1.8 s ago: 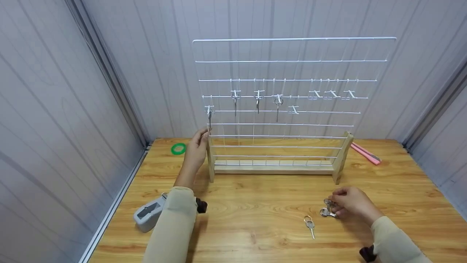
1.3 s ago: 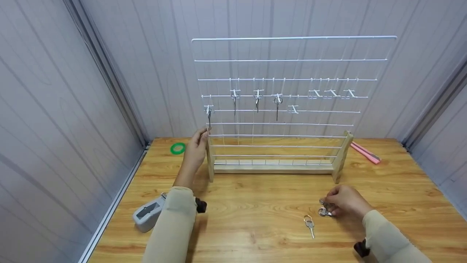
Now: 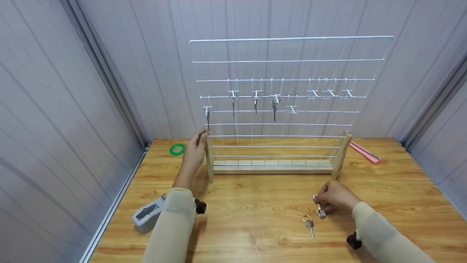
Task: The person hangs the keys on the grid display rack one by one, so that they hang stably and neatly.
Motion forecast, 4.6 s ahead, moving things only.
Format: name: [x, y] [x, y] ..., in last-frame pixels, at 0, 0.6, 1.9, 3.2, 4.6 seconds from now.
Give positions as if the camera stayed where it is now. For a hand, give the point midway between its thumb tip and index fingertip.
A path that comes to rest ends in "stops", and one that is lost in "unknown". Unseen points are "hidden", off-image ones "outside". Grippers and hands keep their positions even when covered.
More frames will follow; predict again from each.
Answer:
silver key on a ring: [317, 202] [317, 204] [300, 194] [299, 137] [292, 118]
right hand: [314, 200] [310, 195] [297, 187] [297, 130] [291, 110]

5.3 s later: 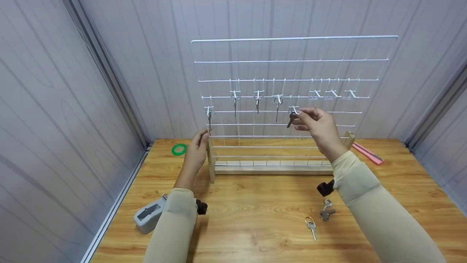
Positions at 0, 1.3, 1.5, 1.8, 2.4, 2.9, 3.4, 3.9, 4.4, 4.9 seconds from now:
silver key on a ring: [328, 204] [328, 204] [328, 204] [327, 205] [326, 205] [323, 206] [322, 204] [319, 191] [317, 180] [315, 159]
right hand: [293, 111] [328, 186] [330, 194] [329, 196] [323, 201] [323, 200] [323, 196] [320, 185] [318, 172] [317, 150]

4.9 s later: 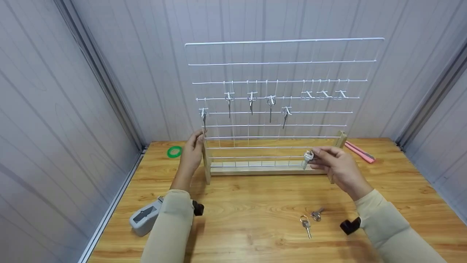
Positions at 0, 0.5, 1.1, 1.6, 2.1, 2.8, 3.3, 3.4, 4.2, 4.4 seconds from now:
silver key on a ring: [308, 158] [309, 138] [314, 111] [311, 106] [310, 104] stops
right hand: [310, 150] [311, 128] [315, 102] [312, 95] [309, 95] [307, 98] [308, 103] [311, 105] [323, 153] [325, 166]

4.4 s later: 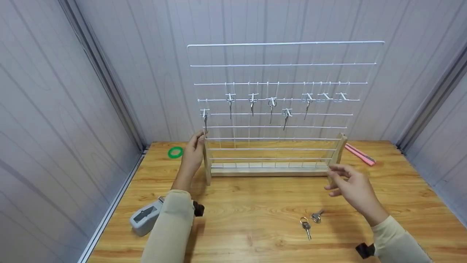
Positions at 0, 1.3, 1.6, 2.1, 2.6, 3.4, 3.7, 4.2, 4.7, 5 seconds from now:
silver key on a ring: [317, 216] [315, 216] [315, 218] [312, 216] [311, 210] [314, 198] [316, 191] [315, 172] [316, 147] [323, 130]
right hand: [326, 168] [309, 215] [309, 220] [308, 216] [310, 208] [312, 190] [313, 182] [316, 167] [321, 141] [326, 122]

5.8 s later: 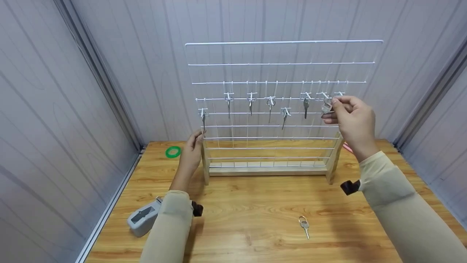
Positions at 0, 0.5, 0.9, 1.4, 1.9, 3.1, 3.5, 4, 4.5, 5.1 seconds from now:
silver key on a ring: [304, 226] [304, 226] [304, 226] [304, 226] [304, 226] [303, 229] [300, 228] [296, 225] [296, 205] [309, 176]
right hand: [327, 99] [324, 97] [323, 99] [320, 120] [301, 185] [299, 222] [297, 220] [293, 216] [295, 198] [311, 169]

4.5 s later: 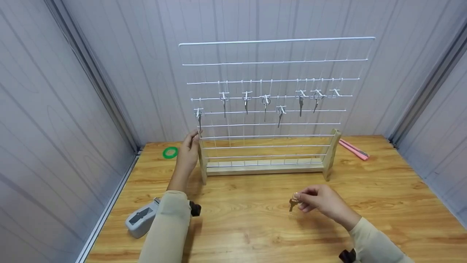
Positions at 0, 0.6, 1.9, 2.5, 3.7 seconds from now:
silver key on a ring: [293, 202] [305, 173] [336, 107] [332, 103] [333, 103]
right hand: [292, 195] [307, 167] [341, 100] [337, 95] [336, 101]

